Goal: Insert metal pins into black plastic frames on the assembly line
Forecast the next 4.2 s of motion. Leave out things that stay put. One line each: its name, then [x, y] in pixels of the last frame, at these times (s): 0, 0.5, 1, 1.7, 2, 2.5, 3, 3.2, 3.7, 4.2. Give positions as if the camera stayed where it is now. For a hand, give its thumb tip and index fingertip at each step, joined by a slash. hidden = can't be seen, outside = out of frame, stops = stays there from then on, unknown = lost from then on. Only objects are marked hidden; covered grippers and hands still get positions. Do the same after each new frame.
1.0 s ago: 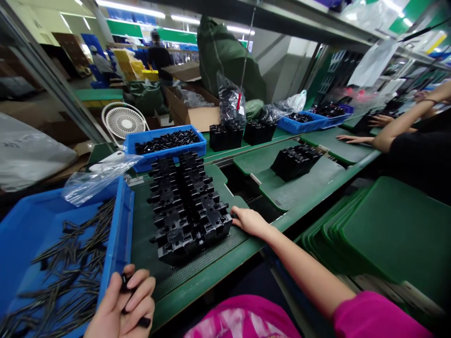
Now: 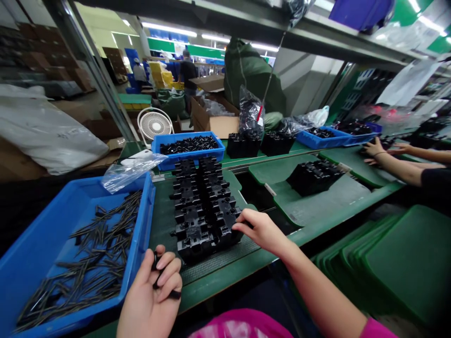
handful of small black-capped metal pins: [162, 274] [178, 272] [167, 259] hidden hidden hidden [172, 238] [163, 251] hidden hidden
left hand: [161, 253]/[162, 248] [175, 249]/[181, 245] [164, 248]/[169, 236] [172, 229]/[172, 224] [190, 223]/[191, 220] [169, 226]/[172, 221] [173, 233]/[178, 223] [171, 236]/[175, 229] [190, 242]/[190, 238] [188, 239]/[188, 236]
right hand: [235, 224]/[239, 226] [188, 304]/[189, 289] [253, 202]/[241, 200] [243, 189]/[241, 195] [241, 196]/[242, 198] [231, 212]/[232, 205] [246, 198]/[242, 196] [240, 190]/[235, 192] [229, 191]/[229, 193] [225, 195]/[225, 196]

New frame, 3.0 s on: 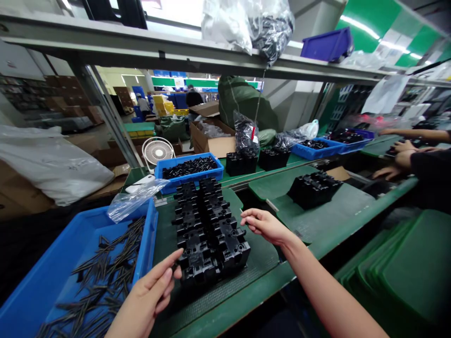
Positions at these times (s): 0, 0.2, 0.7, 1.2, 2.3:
handful of small black-capped metal pins: [173, 269] [164, 285] hidden hidden hidden
left hand: [174, 265]/[179, 252] [172, 268]/[176, 259] [192, 273]/[191, 267] [189, 270]/[190, 266] [181, 223]/[183, 221]
right hand: [245, 220]/[242, 217] [238, 213]/[234, 214] [228, 214]/[229, 215] [225, 218]/[225, 219] [258, 219]/[256, 215]

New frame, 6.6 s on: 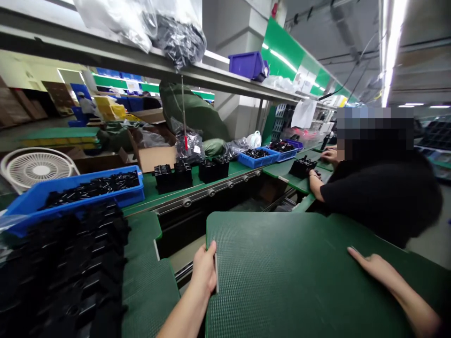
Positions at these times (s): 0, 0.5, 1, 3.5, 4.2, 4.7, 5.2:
green plastic tray board: [296, 277] [255, 245] [234, 234] [251, 218] stops
left hand: [217, 243]/[217, 239] [193, 221]/[193, 217] unknown

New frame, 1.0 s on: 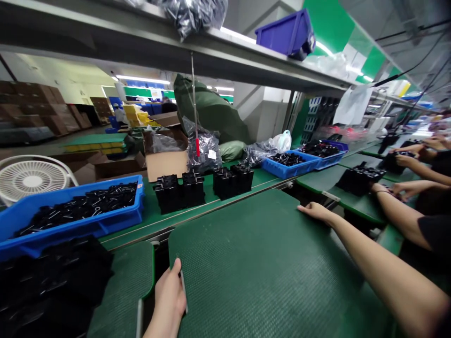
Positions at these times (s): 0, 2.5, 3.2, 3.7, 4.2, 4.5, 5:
green plastic tray board: [257, 268] [283, 248] stops
right hand: [296, 207]/[304, 215] outside/[99, 332] unknown

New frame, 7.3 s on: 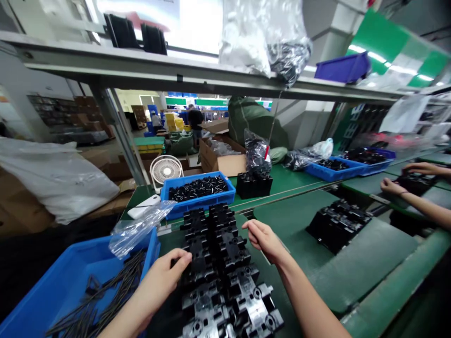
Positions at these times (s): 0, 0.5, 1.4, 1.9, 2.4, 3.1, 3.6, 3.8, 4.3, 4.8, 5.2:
left hand: [193, 253]/[192, 264] [180, 245]/[184, 238] [189, 244]/[194, 247] [175, 245]/[176, 235] [165, 236]/[171, 237] [197, 221]/[193, 227] [195, 222]/[191, 230] [193, 221]/[192, 228] [201, 216]/[198, 212] [192, 196]/[189, 198] [188, 193]/[185, 194]
right hand: [249, 223]/[242, 229] [230, 223]/[230, 227] [212, 226]/[210, 228] [192, 235]/[190, 236] [196, 222]/[198, 221] [243, 210]/[240, 208] [234, 209]/[234, 211] [230, 213]/[229, 209] [229, 217]/[227, 213] [231, 202]/[232, 198] [221, 207]/[222, 206]

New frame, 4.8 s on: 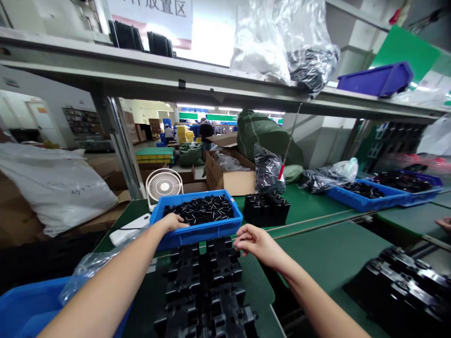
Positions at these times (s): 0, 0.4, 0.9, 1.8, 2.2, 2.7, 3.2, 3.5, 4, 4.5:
left hand: [188, 222]/[183, 223] [183, 217]/[179, 218] [176, 214]/[177, 212] [177, 260]/[186, 254] [183, 242]/[178, 247] [182, 242]/[175, 243] outside outside unknown
right hand: [236, 245]/[238, 236] [221, 250]/[222, 247] [221, 217]/[219, 217] [226, 212]/[221, 208] [222, 238]/[223, 236] [236, 278]/[223, 249] outside outside unknown

